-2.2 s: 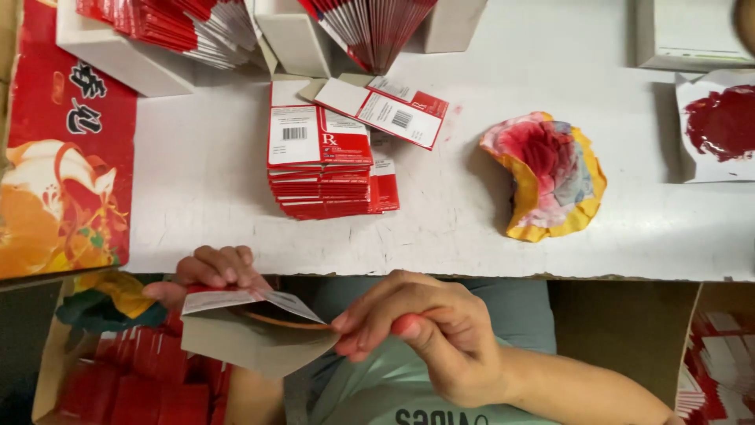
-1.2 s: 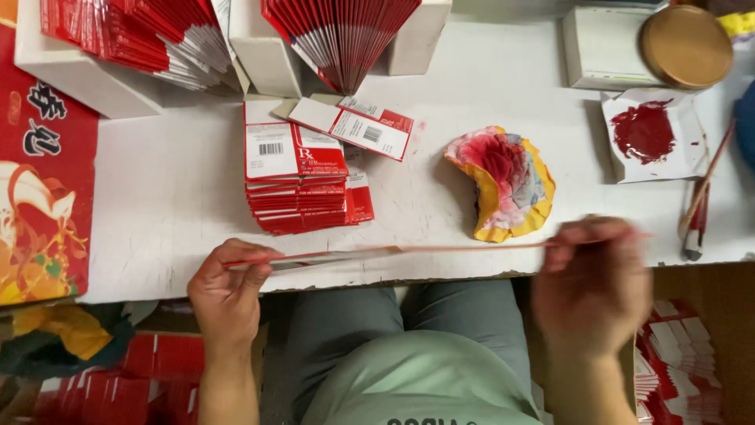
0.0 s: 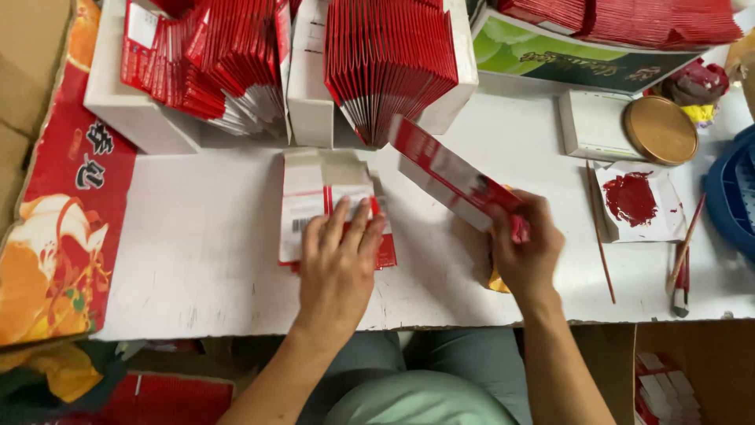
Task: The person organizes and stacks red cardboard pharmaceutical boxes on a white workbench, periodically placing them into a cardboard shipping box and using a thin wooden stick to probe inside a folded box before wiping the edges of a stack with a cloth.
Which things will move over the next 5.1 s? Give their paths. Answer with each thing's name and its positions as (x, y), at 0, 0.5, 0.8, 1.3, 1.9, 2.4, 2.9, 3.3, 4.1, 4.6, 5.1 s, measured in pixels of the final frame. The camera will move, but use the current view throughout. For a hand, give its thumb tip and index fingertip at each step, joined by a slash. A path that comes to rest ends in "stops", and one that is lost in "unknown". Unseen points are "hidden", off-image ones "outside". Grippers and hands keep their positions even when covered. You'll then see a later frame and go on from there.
folded red and white medicine box: (454, 183) (363, 208) (343, 212) (340, 239) (370, 282) hidden hidden hidden hidden hidden hidden
stack of flattened red boxes: (335, 230) (335, 230) (335, 230) (351, 259) (375, 297) (434, 265) (440, 260) (417, 254) (448, 287) (436, 267) (456, 285)
left hand: (374, 241)/(385, 213) (383, 253)/(384, 219) (382, 273)/(376, 249) (381, 303)/(358, 273) (380, 329)/(368, 315) (418, 319)/(370, 230) (396, 300)/(376, 223) (397, 294)/(377, 220) (437, 322)/(374, 230) (420, 299)/(370, 233) (441, 300)/(415, 262)
right hand: (495, 207)/(509, 195) (389, 252)/(380, 234) (340, 254)/(338, 230) (357, 251)/(340, 230) (434, 247)/(416, 236) (528, 250)/(496, 238) (474, 323)/(502, 240) (472, 273)/(471, 258) (524, 257)/(491, 254) (495, 249)/(487, 234) (531, 226)/(492, 245)

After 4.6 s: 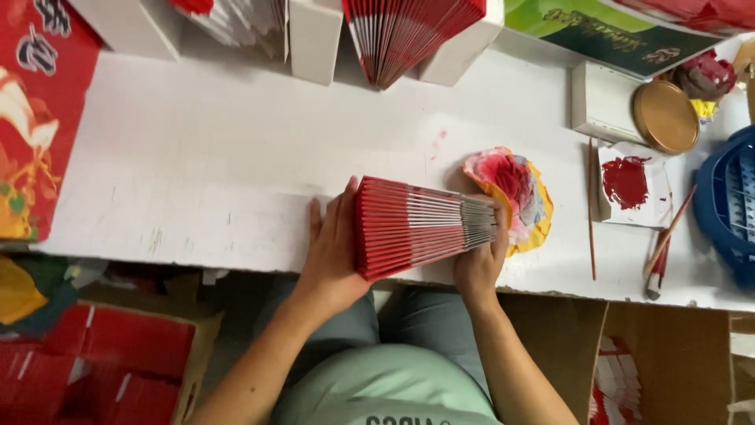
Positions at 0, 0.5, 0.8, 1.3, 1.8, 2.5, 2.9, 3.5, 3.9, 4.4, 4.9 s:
stack of flattened red boxes: (419, 227) (441, 245) (426, 242) (448, 255) (482, 303) (353, 265) (350, 282) (357, 269) (347, 253) (353, 248) (358, 254)
red-stained yellow cloth: (511, 195) (511, 195) (511, 195) (511, 195) (511, 195) (497, 185) (332, 239) (332, 224) (368, 228) (379, 219) (363, 215)
left hand: (395, 261)/(350, 184) (421, 261)/(400, 216) (388, 253)/(400, 191) (395, 243)/(430, 197) (420, 355)/(417, 204) (345, 293)/(306, 204) (355, 287)/(325, 214) (355, 272)/(321, 202) (364, 284)/(305, 198) (364, 280)/(297, 200) (366, 289)/(299, 209)
right hand: (478, 218)/(472, 201) (518, 199)/(475, 214) (572, 239)/(546, 168) (419, 286)/(514, 200) (445, 350)/(527, 225) (516, 171)/(532, 165) (353, 275)/(340, 252) (355, 253)/(342, 236) (391, 257)/(378, 240) (400, 240)/(392, 228) (384, 240)/(372, 224)

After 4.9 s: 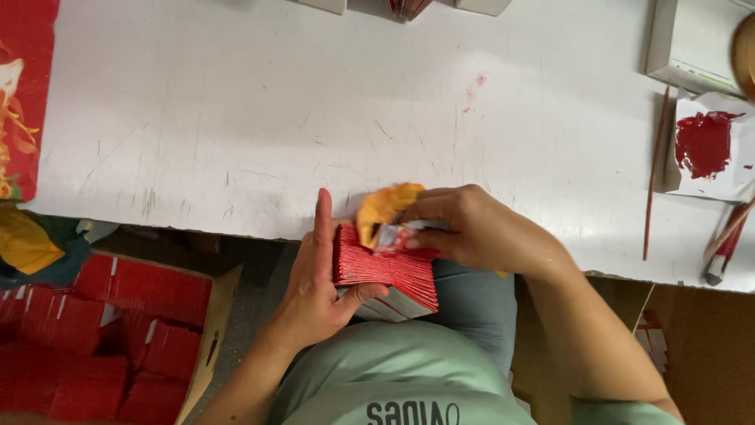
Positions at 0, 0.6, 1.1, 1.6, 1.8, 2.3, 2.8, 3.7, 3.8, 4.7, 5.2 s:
stack of flattened red boxes: (383, 272) (380, 277) (381, 287) (380, 301) (372, 267) (382, 282) (386, 276) (387, 273) (390, 275) (428, 339) (421, 274)
red-stained yellow cloth: (393, 220) (397, 232) (370, 232) (360, 245) (402, 254) (396, 253) (386, 224) (499, 250) (526, 220) (576, 229) (576, 229)
left hand: (386, 293)/(317, 196) (387, 292)/(316, 188) (387, 288)/(319, 193) (378, 282)/(320, 194) (388, 293)/(329, 197) (384, 282)/(328, 193) (392, 288)/(326, 192) (391, 299)/(331, 197) (391, 302)/(334, 196) (412, 412)/(352, 236) (414, 291)/(386, 188)
right hand: (413, 243)/(401, 221) (416, 267)/(403, 241) (389, 275)/(383, 251) (371, 289)/(365, 267) (425, 301)/(410, 276) (406, 289)/(403, 268) (388, 251)/(381, 232) (498, 247)/(491, 237) (536, 211)/(535, 187) (428, 379)/(482, 266) (430, 304)/(412, 209)

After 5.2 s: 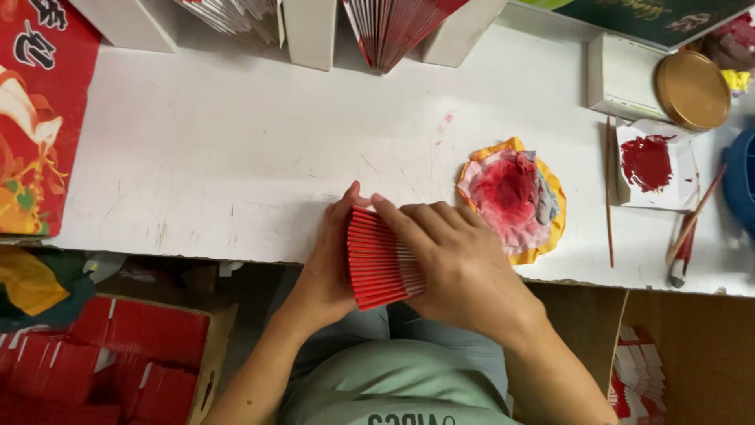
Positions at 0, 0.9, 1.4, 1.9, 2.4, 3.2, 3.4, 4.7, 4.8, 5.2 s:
stack of flattened red boxes: (395, 257) (411, 246) (415, 241) (425, 243) (424, 241) (411, 254) (407, 258) (420, 255) (416, 250) (437, 238)
red-stained yellow cloth: (513, 199) (513, 199) (513, 199) (511, 201) (504, 205) (381, 203) (371, 206) (343, 187) (352, 175) (357, 198)
left hand: (395, 281)/(359, 188) (409, 280)/(353, 181) (409, 270)/(353, 182) (398, 260)/(377, 206) (398, 262)/(371, 198) (395, 270)/(390, 232) (390, 259)/(386, 235) (399, 265)/(385, 209) (404, 266)/(381, 203) (390, 260)/(388, 224)
right hand: (406, 284)/(378, 195) (479, 231)/(473, 219) (488, 221)/(474, 214) (547, 202)/(551, 185) (522, 203)/(538, 197) (382, 254)/(374, 224) (397, 256)/(377, 217) (340, 218)/(321, 188) (376, 200)/(374, 175) (353, 252)/(335, 232)

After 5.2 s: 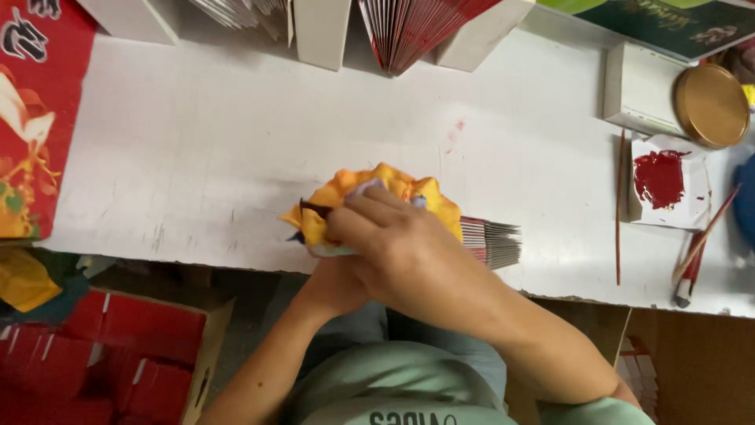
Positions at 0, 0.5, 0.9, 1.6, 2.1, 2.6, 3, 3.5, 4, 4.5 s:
stack of flattened red boxes: (442, 244) (449, 237) (450, 234) (431, 243) (424, 252) (438, 239) (409, 234) (414, 232) (436, 264) (432, 221)
red-stained yellow cloth: (372, 210) (369, 215) (379, 233) (516, 186) (536, 194) stops
left hand: (393, 265)/(392, 227) (391, 274)/(389, 234) (404, 278)/(391, 221) (408, 270)/(388, 208) (406, 273)/(385, 214) (395, 328)/(374, 189) (378, 276)/(372, 175) (358, 240)/(370, 182) (393, 299)/(411, 228) (383, 275)/(370, 167)
right hand: (360, 262)/(344, 241) (370, 274)/(363, 247) (361, 290)/(348, 273) (527, 192)/(557, 166) (439, 272)/(449, 225) (462, 271)/(467, 238) (405, 285)/(424, 254) (391, 300)/(439, 268) (478, 291)/(487, 205) (471, 275)/(505, 196)

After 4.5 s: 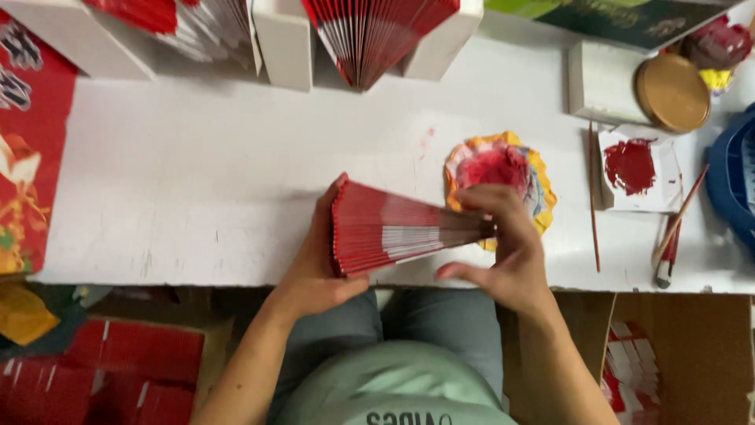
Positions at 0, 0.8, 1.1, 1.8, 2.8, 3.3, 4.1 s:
stack of flattened red boxes: (401, 228) (423, 267) (445, 269) (423, 247) (401, 314) (399, 311) (403, 335)
red-stained yellow cloth: (499, 183) (499, 183) (499, 183) (499, 183) (412, 214) (491, 199) (413, 249)
left hand: (364, 285)/(340, 184) (399, 293)/(419, 212) (417, 277)/(454, 193) (391, 228)/(433, 190) (393, 221)/(408, 234) (396, 227)/(429, 244) (420, 225)/(434, 187)
right hand: (440, 274)/(463, 197) (420, 314)/(474, 229) (433, 291)/(468, 234) (395, 284)/(444, 225) (420, 215)/(417, 204) (478, 202)/(463, 197) (408, 232)/(414, 215)

